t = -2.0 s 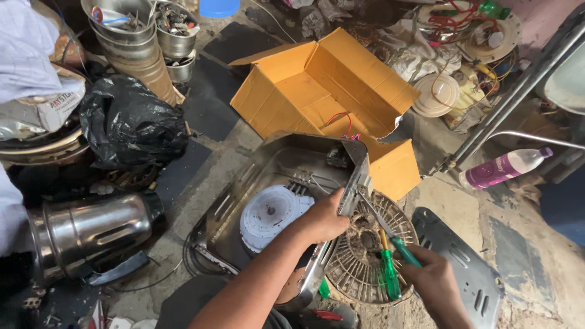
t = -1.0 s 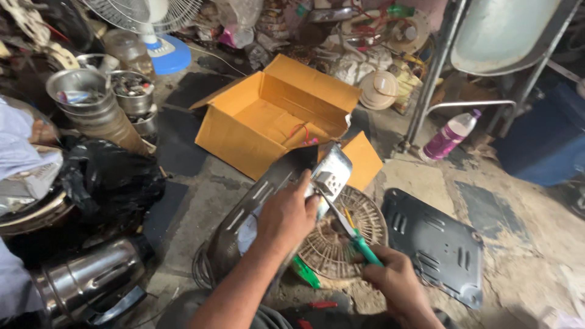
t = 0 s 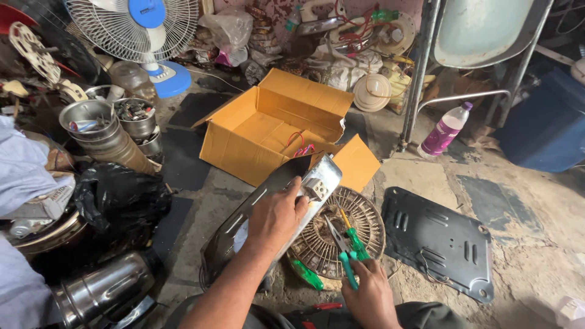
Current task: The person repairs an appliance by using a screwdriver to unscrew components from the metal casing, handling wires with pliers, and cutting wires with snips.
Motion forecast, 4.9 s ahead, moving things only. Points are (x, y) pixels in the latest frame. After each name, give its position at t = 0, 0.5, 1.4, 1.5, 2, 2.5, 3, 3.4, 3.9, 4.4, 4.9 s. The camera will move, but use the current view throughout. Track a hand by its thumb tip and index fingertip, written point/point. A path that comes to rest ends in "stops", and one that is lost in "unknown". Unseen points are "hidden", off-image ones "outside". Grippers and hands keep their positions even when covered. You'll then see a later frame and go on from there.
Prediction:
metal appliance casing: (268, 224) (268, 221) (264, 219) (265, 219) (263, 219) (254, 219) stops
green-handled screwdriver with yellow shaft: (352, 234) (355, 232) (357, 205) (357, 204) (341, 186) (344, 194) (355, 199) (348, 197) (352, 198) (352, 200) (337, 194)
right hand: (346, 281)/(352, 260) (363, 247)/(369, 238) (380, 234)/(383, 216) (380, 230)/(382, 211) (358, 197)/(362, 195) (370, 201)/(368, 192) (381, 198)/(403, 214) (373, 206)/(372, 195) (375, 194)/(366, 194) (381, 209)/(375, 202) (377, 213)/(361, 199)

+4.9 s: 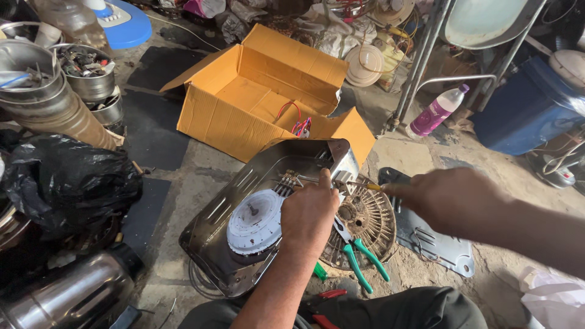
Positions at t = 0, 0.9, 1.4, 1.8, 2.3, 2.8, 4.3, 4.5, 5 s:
green-handled screwdriver with yellow shaft: (384, 189) (395, 195) (383, 189) (397, 194) (383, 190) (382, 191) (386, 191) (390, 197) (375, 191)
left hand: (335, 191)/(322, 171) (333, 193)/(321, 171) (334, 194)/(320, 172) (326, 198)/(324, 171) (331, 196)/(320, 171) (333, 194)/(320, 173) (319, 198)/(316, 173) (332, 194)/(318, 173) (329, 194)/(317, 171)
right hand: (410, 206)/(388, 190) (399, 196)/(385, 190) (400, 201)/(386, 193) (403, 199)/(400, 194) (393, 203)/(381, 192) (411, 205)/(381, 192) (390, 198)/(380, 190) (385, 221)/(367, 188) (384, 207)/(366, 189)

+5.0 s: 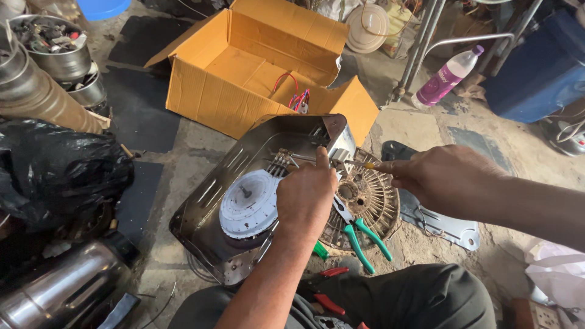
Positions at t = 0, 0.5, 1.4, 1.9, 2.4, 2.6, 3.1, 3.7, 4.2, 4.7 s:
metal appliance casing: (261, 196) (260, 200) (258, 200) (261, 194) (261, 196) (261, 190) (263, 191) (294, 198) (293, 206) (296, 177)
teal-handled long-nose pliers: (354, 226) (354, 226) (354, 226) (354, 226) (354, 226) (360, 226) (360, 244) (438, 222) (431, 210) (389, 220)
green-handled screwdriver with yellow shaft: (382, 168) (401, 176) (396, 172) (403, 201) (382, 213) (382, 213) (382, 213) (382, 213) (416, 212) (367, 216)
round dirty fan grille: (350, 197) (350, 197) (350, 197) (350, 197) (350, 197) (350, 197) (350, 197) (350, 197) (360, 202) (335, 214)
left hand: (331, 172)/(318, 148) (331, 175)/(318, 151) (332, 176)/(321, 151) (306, 164)/(309, 163) (317, 183)/(316, 166) (320, 192)/(321, 169) (333, 203)/(333, 176) (358, 197)/(356, 169) (346, 199)/(342, 180) (355, 196)/(354, 169)
right hand: (392, 184)/(372, 166) (399, 190)/(394, 173) (395, 179)/(397, 167) (401, 207)/(400, 190) (347, 245)/(354, 211) (355, 256)/(354, 218) (353, 273)/(363, 259) (406, 232)/(417, 239) (405, 207)/(401, 206) (361, 216)/(360, 219)

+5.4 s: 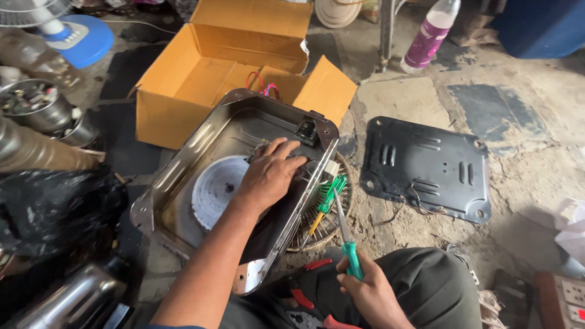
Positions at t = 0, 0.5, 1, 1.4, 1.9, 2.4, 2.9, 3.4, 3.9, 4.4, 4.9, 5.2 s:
teal-handled long-nose pliers: (349, 247) (341, 241) (344, 242) (361, 239) (372, 227) (351, 240) (340, 246) (341, 245) (353, 241) (353, 237) (350, 257) (342, 296)
left hand: (292, 168)/(302, 160) (306, 179)/(301, 169) (302, 183)/(299, 177) (311, 180)/(300, 169) (311, 183)/(298, 173) (308, 181)/(302, 174) (288, 175)/(296, 177) (302, 186)/(295, 181) (265, 150)/(269, 141) (295, 170)/(298, 169) (284, 155)/(283, 138) (259, 150)/(261, 143)
right hand: (340, 276)/(340, 268) (333, 271)/(333, 260) (341, 272)/(342, 263) (363, 275)/(361, 266) (381, 261)/(381, 253) (351, 274)/(351, 268) (342, 277)/(339, 265) (342, 278)/(336, 265) (352, 270)/(346, 260) (355, 270)/(351, 261) (350, 287)/(347, 267) (363, 294)/(360, 275)

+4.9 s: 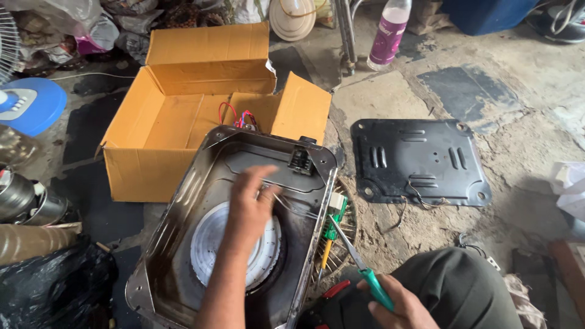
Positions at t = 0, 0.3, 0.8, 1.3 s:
teal-handled long-nose pliers: (367, 273) (370, 317) (337, 316) (337, 316)
left hand: (276, 187)/(272, 170) (248, 185)/(249, 177) (254, 182)/(255, 179) (263, 179)/(254, 174)
right hand: (375, 304)/(365, 284) (389, 307)/(381, 288) (276, 193)/(274, 180) (288, 195)/(287, 194)

